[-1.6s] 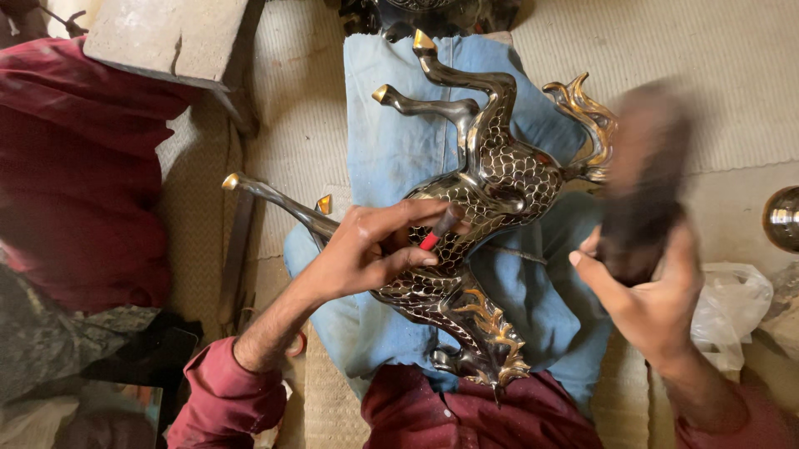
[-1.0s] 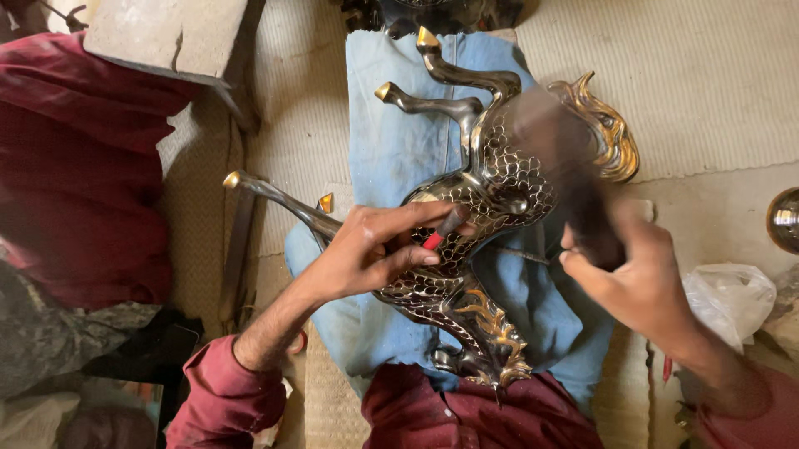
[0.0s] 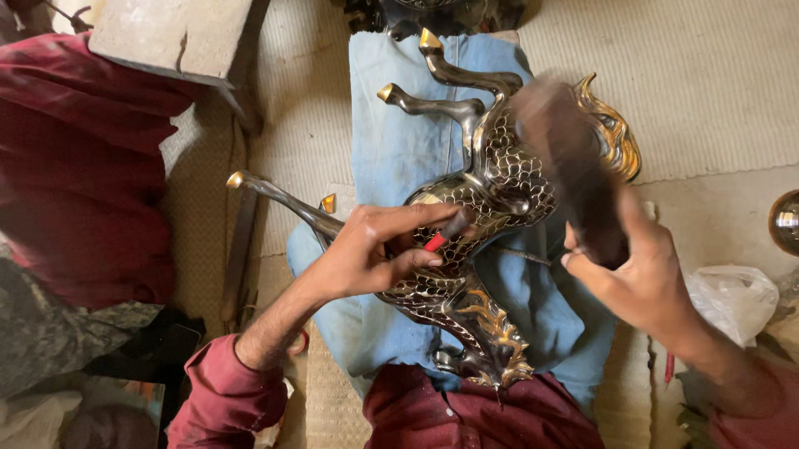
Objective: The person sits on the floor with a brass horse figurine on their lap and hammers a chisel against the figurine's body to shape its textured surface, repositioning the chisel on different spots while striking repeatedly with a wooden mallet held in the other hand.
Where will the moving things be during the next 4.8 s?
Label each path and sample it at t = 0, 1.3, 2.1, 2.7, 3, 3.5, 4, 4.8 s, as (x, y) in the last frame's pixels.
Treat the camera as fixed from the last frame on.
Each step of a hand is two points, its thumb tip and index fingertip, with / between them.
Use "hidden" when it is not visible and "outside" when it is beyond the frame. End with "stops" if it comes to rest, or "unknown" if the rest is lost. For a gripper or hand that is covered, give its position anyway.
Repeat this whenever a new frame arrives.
black and gold brass horse figurine: (469, 210) (469, 210) (469, 210) (469, 210) (469, 210) (469, 210) (454, 222) (469, 216)
metal chisel with red tape: (442, 237) (445, 235) (453, 236) (459, 240) (463, 241) (464, 247) (266, 104) (281, 252)
dark wooden mallet: (574, 172) (555, 192) (553, 196) (552, 235) (602, 220) (589, 244) (573, 312) (676, 213)
left hand: (434, 264)/(452, 209) (441, 260)/(460, 203) (442, 262)/(467, 205) (451, 264)/(481, 213) (452, 263)/(491, 214) (438, 258)/(496, 229) (281, 112)/(264, 56) (293, 267)/(277, 218)
right hand: (567, 252)/(579, 186) (568, 253)/(580, 174) (577, 255)/(583, 191) (595, 274)/(591, 214) (594, 280)/(611, 223) (595, 291)/(624, 226) (529, 362)/(548, 326) (612, 266)/(641, 231)

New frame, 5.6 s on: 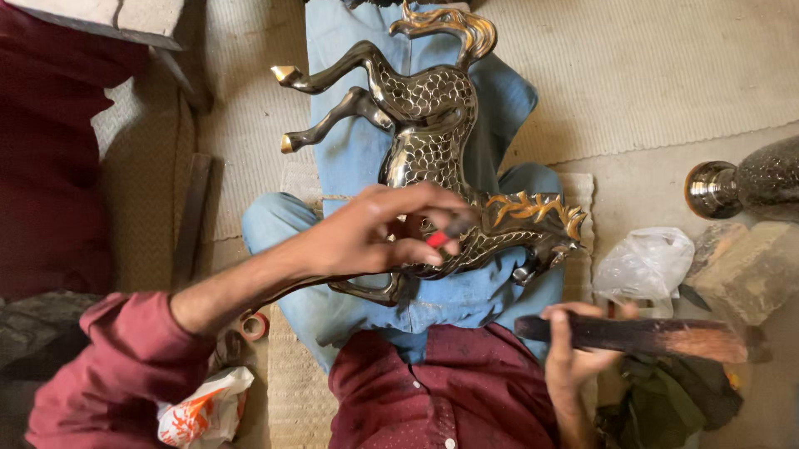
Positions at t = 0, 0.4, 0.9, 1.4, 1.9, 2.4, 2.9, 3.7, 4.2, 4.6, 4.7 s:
metal chisel with red tape: (444, 234) (453, 254) (457, 259) (459, 263) (463, 261) (468, 260) (472, 261) (438, 237) (424, 251) (430, 258) (426, 259)
dark wooden mallet: (643, 338) (672, 298) (693, 297) (680, 317) (554, 260) (545, 255) (574, 256) (586, 258) (583, 245) (626, 259) (518, 254)
left hand: (438, 262)/(467, 210) (444, 279)/(474, 237) (448, 280)/(486, 244) (450, 283)/(491, 251) (450, 280)/(491, 254) (451, 274)/(502, 246) (436, 267)/(503, 247) (435, 263)/(460, 211) (424, 276)/(440, 237) (424, 279)/(451, 241) (424, 277)/(452, 236)
right hand: (563, 303)/(640, 291) (571, 317)/(627, 286) (579, 317)/(637, 303) (578, 299)/(605, 290) (571, 296)/(582, 270) (569, 294)/(591, 252) (572, 294)/(596, 258) (558, 299)/(608, 256) (574, 281)/(626, 242) (588, 285)/(599, 264) (572, 276)/(572, 233)

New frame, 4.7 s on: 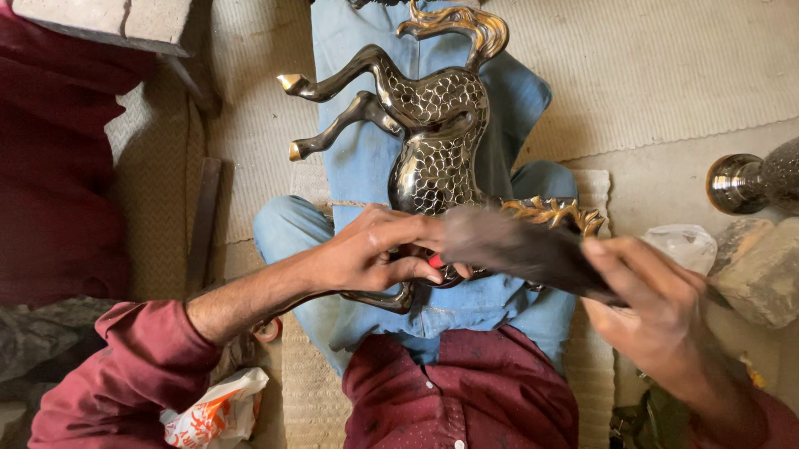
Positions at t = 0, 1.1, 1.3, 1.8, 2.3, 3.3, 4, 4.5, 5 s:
metal chisel with red tape: (437, 261) (448, 260) (456, 258) (457, 259) (441, 242) (438, 260) (442, 261) (453, 258) (452, 251)
dark wooden mallet: (531, 253) (514, 241) (572, 209) (675, 173) (542, 228) (504, 241) (514, 245) (543, 236) (540, 231)
left hand: (436, 278)/(464, 237) (448, 280)/(478, 242) (444, 281)/(476, 243) (447, 281)/(479, 240) (438, 273)/(461, 216) (441, 286)/(467, 243) (441, 283)/(470, 240) (448, 285)/(479, 240) (447, 276)/(473, 232)
right hand: (587, 275)/(587, 232) (581, 272)/(560, 223) (576, 260)/(579, 242) (579, 262)/(604, 232) (562, 271)/(582, 214) (574, 274)/(552, 229) (576, 273)/(561, 227) (569, 275)/(589, 217) (567, 280)/(580, 218)

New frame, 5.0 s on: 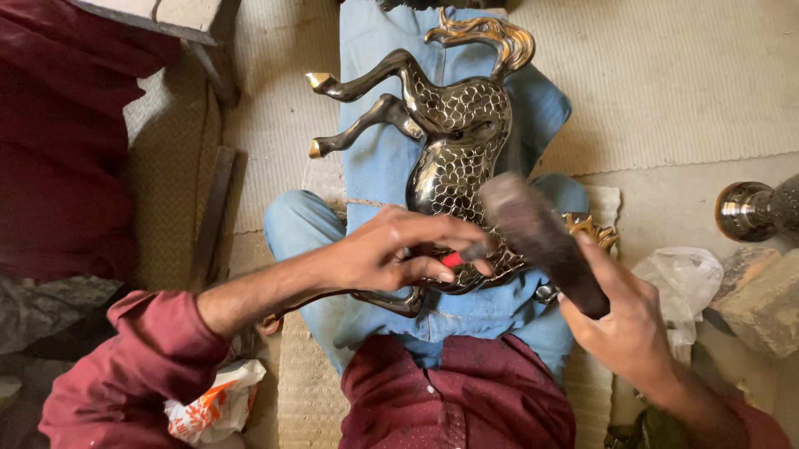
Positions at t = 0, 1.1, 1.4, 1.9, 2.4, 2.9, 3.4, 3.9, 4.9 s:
metal chisel with red tape: (458, 257) (457, 268) (466, 268) (466, 272) (468, 275) (458, 276) (461, 279) (469, 279) (467, 281)
dark wooden mallet: (546, 243) (536, 257) (579, 257) (663, 255) (663, 245) (548, 274) (554, 279) (591, 273) (691, 251)
left hand: (451, 281)/(480, 240) (454, 288)/(488, 249) (456, 287)/(489, 249) (457, 290)/(495, 253) (460, 298)/(502, 259) (456, 296)/(496, 266) (454, 297)/(499, 266) (454, 294)/(496, 268) (454, 301)/(499, 273)
right hand: (569, 295)/(587, 233) (597, 298)/(586, 241) (589, 299)/(629, 235) (591, 294)/(600, 276) (589, 288)/(607, 282) (610, 299)/(597, 263) (599, 304)/(612, 265) (597, 305)/(626, 258) (595, 291)/(608, 273)

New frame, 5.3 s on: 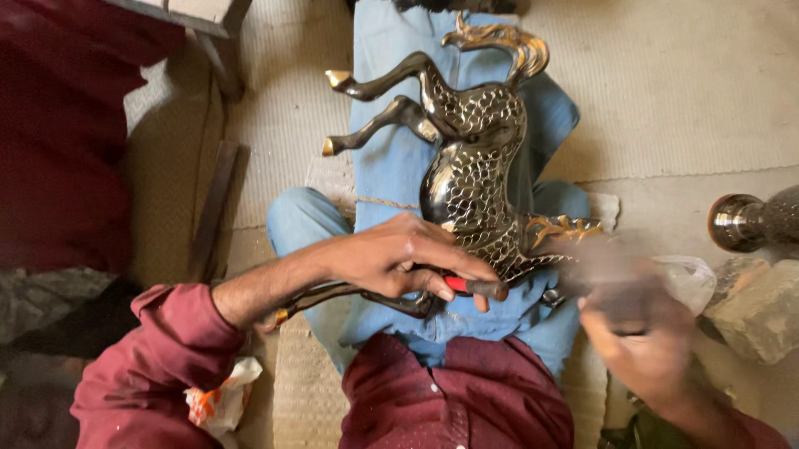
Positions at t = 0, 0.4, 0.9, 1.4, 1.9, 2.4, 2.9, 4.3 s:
black and gold brass horse figurine: (468, 187) (468, 187) (468, 187) (457, 199) (463, 218) (470, 218) stops
metal chisel with red tape: (466, 286) (472, 336) (482, 420) (308, 260) (326, 248) (372, 248) (450, 273) (457, 275)
dark wooden mallet: (614, 281) (671, 304) (672, 320) (654, 274) (663, 318) (591, 361) (659, 279) (548, 259)
left hand: (449, 301)/(493, 277) (412, 301)/(487, 317) (433, 409)/(458, 410) (325, 270)/(308, 233) (328, 253)/(331, 224) (384, 266)/(388, 220) (445, 301)/(474, 246) (444, 301)/(482, 250)
right hand: (589, 301)/(603, 286) (583, 312)/(629, 290) (609, 308)/(673, 293) (580, 303)/(618, 281) (582, 344)/(622, 315) (555, 404)/(566, 378) (603, 363)/(632, 308) (560, 310)/(582, 260)

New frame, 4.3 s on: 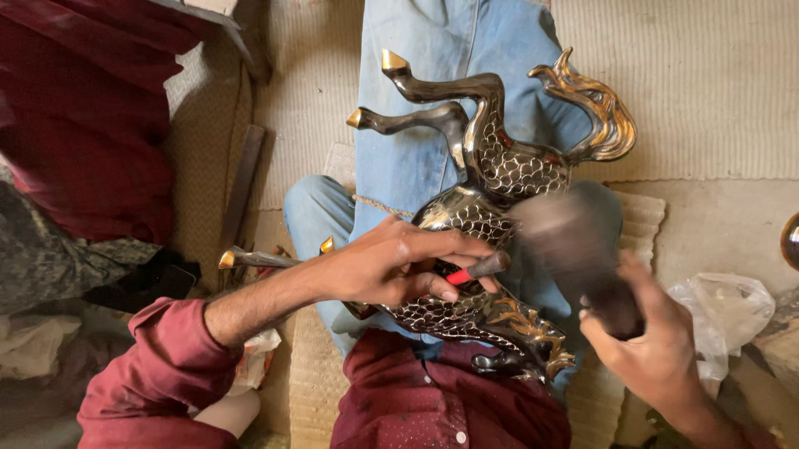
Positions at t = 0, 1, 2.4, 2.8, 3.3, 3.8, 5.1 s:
metal chisel with red tape: (468, 273) (472, 279) (486, 283) (486, 285) (488, 289) (486, 289) (451, 250)
dark wooden mallet: (578, 259) (564, 273) (657, 266) (637, 274) (662, 285) (588, 294) (626, 228)
left hand: (453, 298)/(497, 250) (449, 290)/(504, 261) (464, 299)/(520, 270) (471, 308)/(525, 275) (468, 307)/(528, 278) (462, 303)/(529, 278) (448, 282)/(463, 220)
right hand: (585, 314)/(616, 265) (595, 310)/(615, 267) (602, 310)/(631, 270) (608, 311)/(639, 279) (609, 315)/(627, 287) (617, 310)/(634, 283) (612, 277)/(675, 217)

